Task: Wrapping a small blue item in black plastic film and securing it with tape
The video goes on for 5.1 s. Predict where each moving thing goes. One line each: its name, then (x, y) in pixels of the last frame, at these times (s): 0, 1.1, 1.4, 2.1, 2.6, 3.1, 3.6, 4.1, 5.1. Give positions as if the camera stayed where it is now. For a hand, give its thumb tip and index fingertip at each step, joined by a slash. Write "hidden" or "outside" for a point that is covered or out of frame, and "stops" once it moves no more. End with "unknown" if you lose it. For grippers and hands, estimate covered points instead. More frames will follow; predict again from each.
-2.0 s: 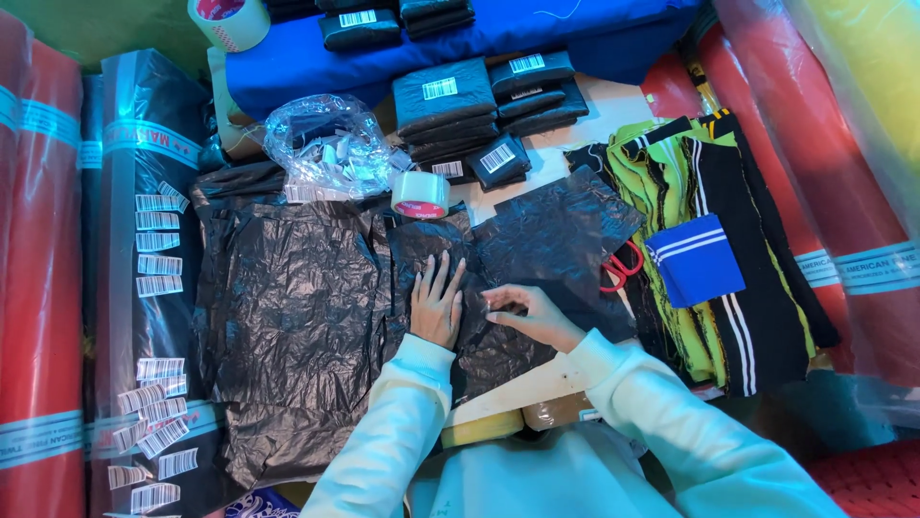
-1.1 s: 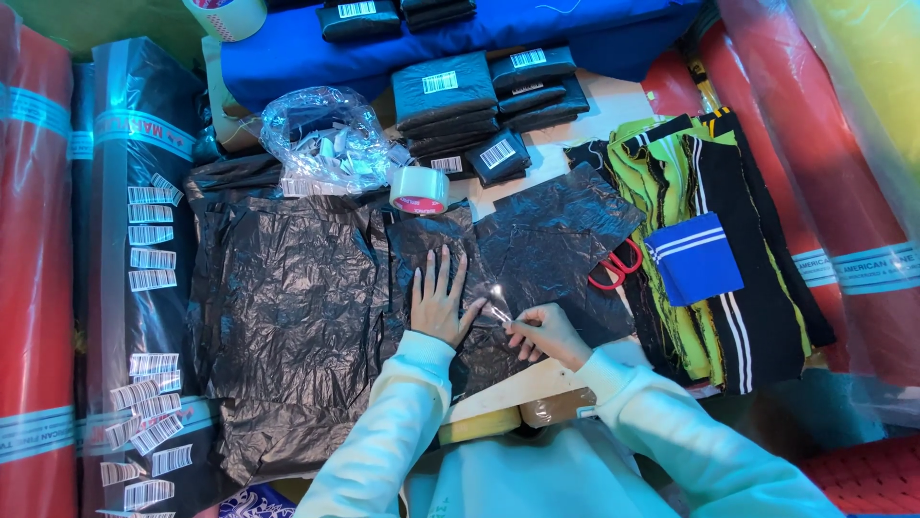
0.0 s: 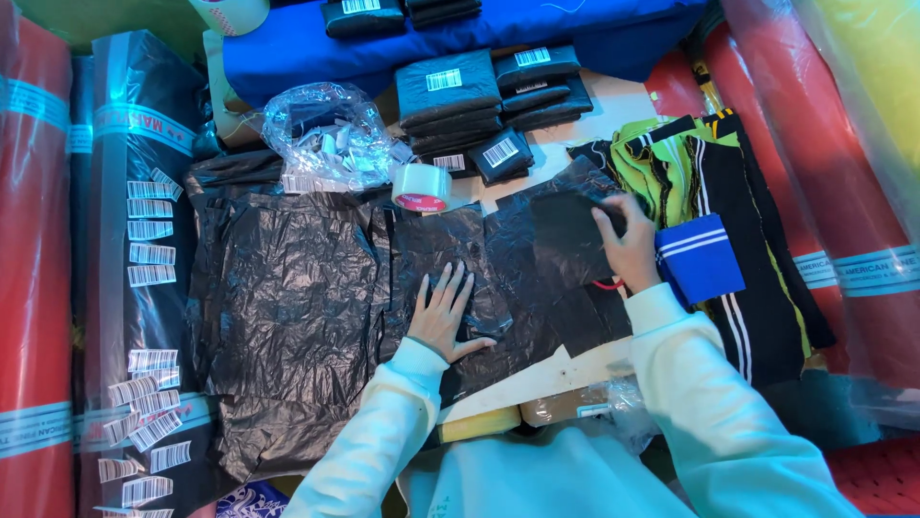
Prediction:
rectangular black plastic sheet: (572, 245) (554, 263) (516, 277) (508, 287) (507, 286) (508, 288) (506, 292) (491, 289) (482, 272)
small black plastic sheet: (446, 273) (447, 274) (437, 274) (439, 274) (438, 273) (438, 273) (438, 278) (436, 280) (427, 282)
left hand: (496, 343)/(474, 277) (507, 339)/(478, 271) (508, 342)/(469, 268) (504, 331)/(489, 274) (503, 334)/(485, 273) (503, 351)/(474, 276) (500, 358)/(470, 283) (474, 337)/(469, 336) (531, 305)/(520, 287)
right hand: (597, 206)/(598, 204) (557, 231)/(557, 228) (523, 239)/(520, 236) (525, 240)/(534, 225) (524, 245)/(530, 213) (486, 301)/(471, 257) (502, 343)/(476, 256) (507, 374)/(494, 312) (553, 272)/(528, 280)

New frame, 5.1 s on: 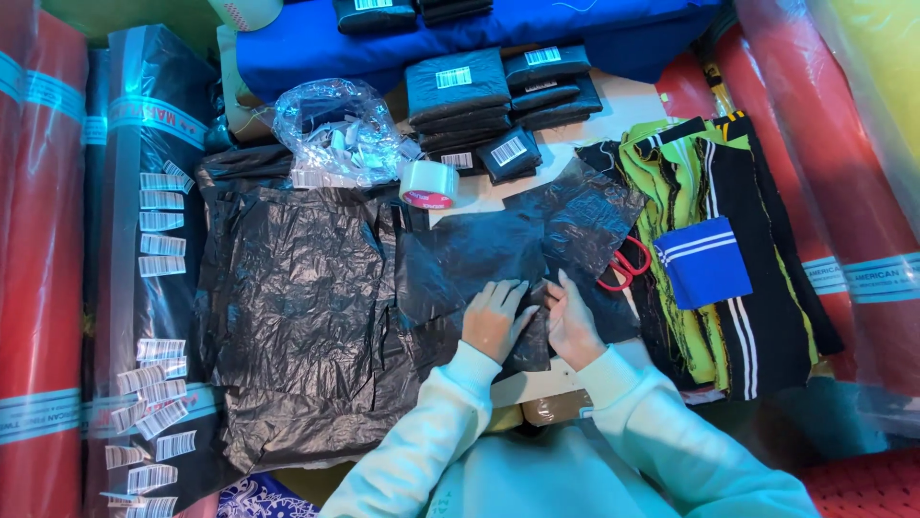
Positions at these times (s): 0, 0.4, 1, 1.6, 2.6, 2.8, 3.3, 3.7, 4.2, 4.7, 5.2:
rectangular black plastic sheet: (486, 270) (492, 273) (489, 278) (511, 286) (518, 273) (521, 265) (495, 256) (490, 251) (488, 257) (498, 259) (506, 283)
small black plastic sheet: (431, 279) (436, 284) (433, 293) (427, 294) (393, 288) (415, 321) (416, 310) stops
left hand: (535, 304)/(524, 286) (530, 285)/(524, 286) (522, 290)/(522, 292) (480, 281)/(482, 285) (461, 303)/(450, 276) (486, 297)/(459, 265) (448, 278)/(454, 271) (445, 284)/(453, 281) (445, 292)/(451, 288) (465, 304)/(453, 314) (461, 295)/(462, 301)
right hand: (557, 272)/(532, 279) (551, 280)/(534, 290) (532, 287)/(531, 291) (545, 279)/(545, 291) (565, 279)/(563, 277) (572, 290)/(569, 284) (571, 284)/(565, 276) (571, 279)/(571, 266) (555, 279)/(552, 267) (566, 275)/(562, 278) (560, 273)/(563, 267)

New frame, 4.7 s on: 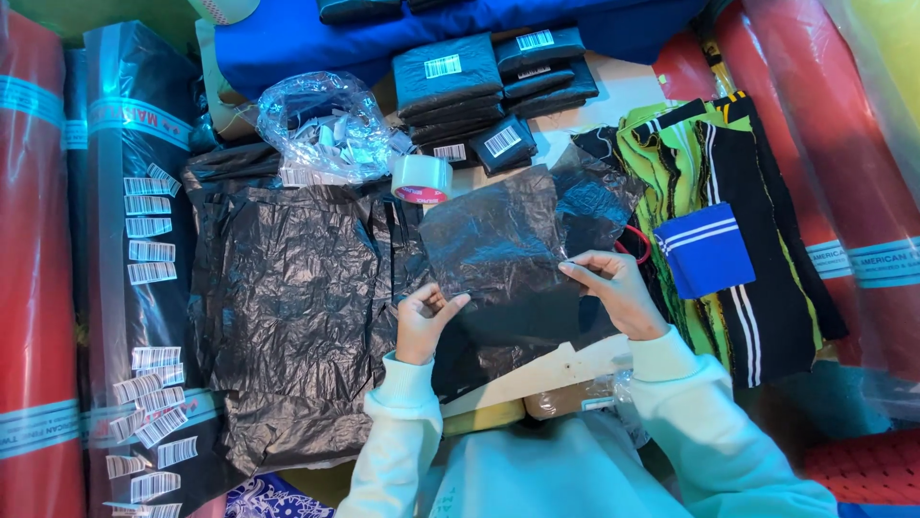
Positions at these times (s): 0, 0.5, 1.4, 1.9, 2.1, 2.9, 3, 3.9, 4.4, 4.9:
rectangular black plastic sheet: (496, 252) (505, 277) (502, 271) (505, 271) (507, 267) (504, 272) (499, 275) (493, 280) (497, 280) (501, 283)
left hand: (463, 298)/(452, 308) (459, 290)/(460, 296) (459, 307)/(469, 302) (499, 316)/(497, 272) (498, 320)/(492, 276) (484, 318)/(461, 274) (464, 314)/(442, 270) (453, 291)/(439, 286) (456, 281)/(453, 289) (461, 286)/(453, 250)
right hand: (566, 266)/(562, 269) (559, 265)/(562, 258) (532, 317)/(531, 278) (515, 304)/(500, 266) (501, 317)/(500, 270) (531, 314)/(555, 253) (536, 308)/(557, 250) (493, 302)/(502, 254) (495, 306)/(507, 258) (541, 287)/(560, 240)

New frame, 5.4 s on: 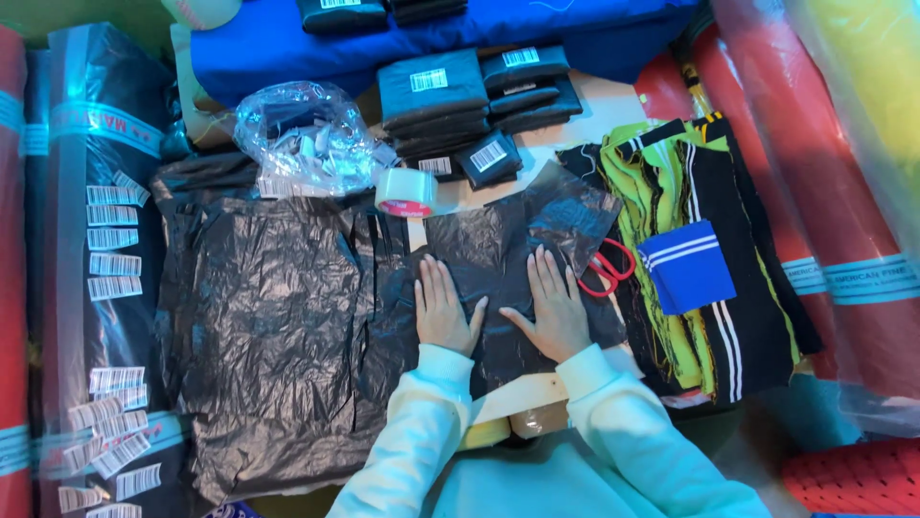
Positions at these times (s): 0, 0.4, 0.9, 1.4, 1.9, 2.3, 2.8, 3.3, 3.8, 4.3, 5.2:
rectangular black plastic sheet: (484, 291) (496, 299) (470, 308) (476, 310) (481, 305) (482, 304) (482, 305) (483, 305) (485, 306) (496, 310) (680, 258)
small black plastic sheet: (398, 314) (406, 317) (391, 328) (395, 327) (395, 327) (395, 327) (395, 327) (395, 327) (397, 330) (407, 370) (399, 346)
left hand: (487, 298)/(443, 263) (456, 276)/(449, 281) (414, 293)/(423, 300) (416, 296)/(433, 302) (512, 317)/(483, 269) (518, 322)/(489, 268) (519, 325)/(481, 269) (521, 326)/(476, 267) (431, 296)/(416, 264) (388, 339)/(385, 337) (408, 333)/(390, 342)
right hand: (501, 310)/(529, 258) (524, 277)/(542, 241) (513, 284)/(521, 280) (508, 293)/(514, 302) (516, 284)/(525, 285) (518, 291)/(528, 290) (525, 289)/(545, 298) (535, 291)/(538, 279) (497, 337)/(488, 301) (525, 315)/(552, 278) (726, 266)/(757, 232)

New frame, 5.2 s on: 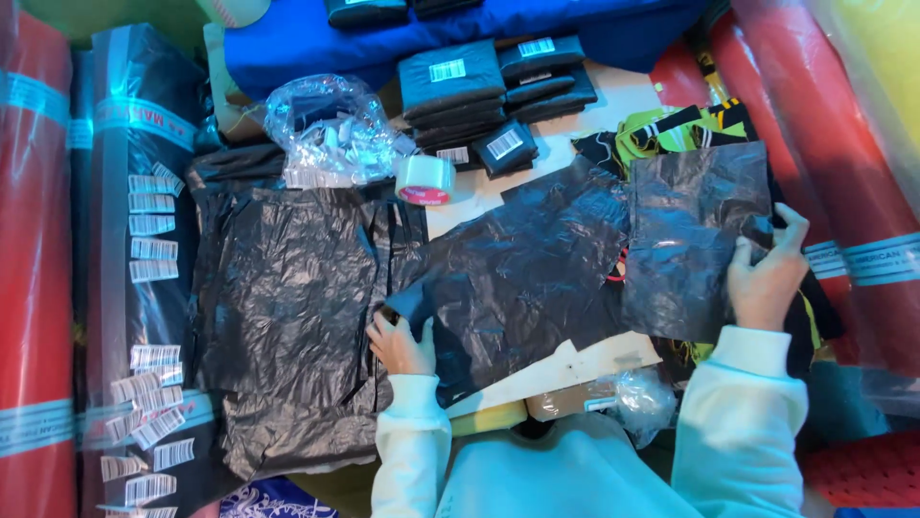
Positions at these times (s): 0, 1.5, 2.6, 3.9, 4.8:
small black plastic sheet: (420, 328) (470, 310) (484, 298) (431, 322) (299, 327)
large black plastic offcut: (529, 270) (540, 258) (501, 271) (492, 280) (394, 300)
left hand: (427, 318)/(410, 326) (446, 284)/(445, 285) (467, 310)/(459, 314) (441, 323)/(410, 315) (285, 333)/(257, 327)
right hand: (745, 244)/(776, 208) (493, 374)/(496, 356) (466, 360)/(472, 361) (487, 319)/(488, 279) (635, 272)/(656, 245)

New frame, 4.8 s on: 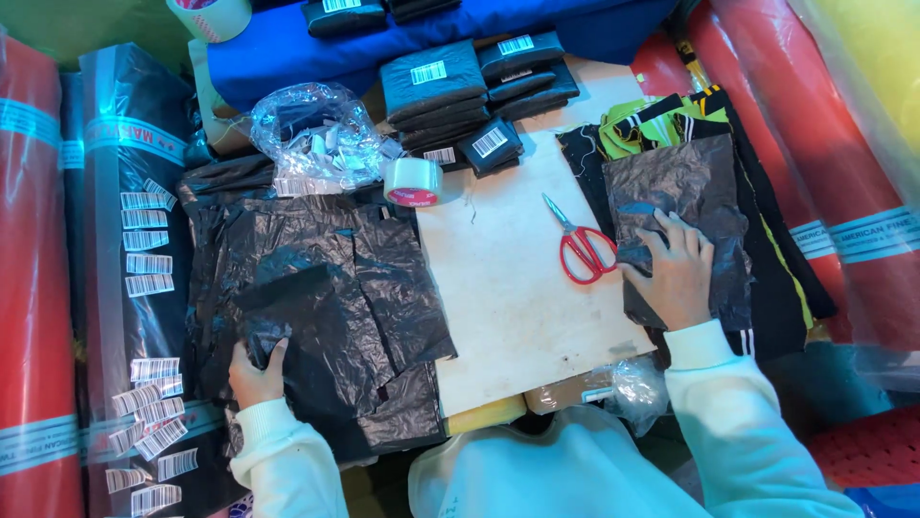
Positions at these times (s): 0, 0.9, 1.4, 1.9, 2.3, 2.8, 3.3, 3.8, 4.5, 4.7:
blue fabric cuff with white stripes: hidden (691, 235) (691, 235) (691, 235) (684, 234) (615, 245) (512, 292) (514, 296) (517, 301) (516, 288)
rectangular black plastic sheet: (676, 230) (501, 309) (500, 299) (501, 297) (510, 288) (511, 288) (518, 292) (515, 286) stops
small black plastic sheet: (295, 334) (323, 332) stops
left hand: (281, 341)/(254, 336) (469, 325)/(445, 297) (511, 323)/(487, 287) (499, 338)/(466, 299) (515, 350)/(504, 316) (498, 332)/(504, 299) (469, 308)/(470, 262) (488, 292)/(489, 283) (505, 319)/(504, 313) (500, 305)/(500, 303)
right hand: (622, 263)/(641, 234) (489, 312)/(481, 286) (495, 290)/(483, 255) (498, 296)/(495, 248) (674, 221)/(714, 194) (613, 236)/(628, 222) (504, 287)/(503, 263) (513, 286)/(511, 279) (534, 315)/(522, 311) (530, 299)/(519, 296)

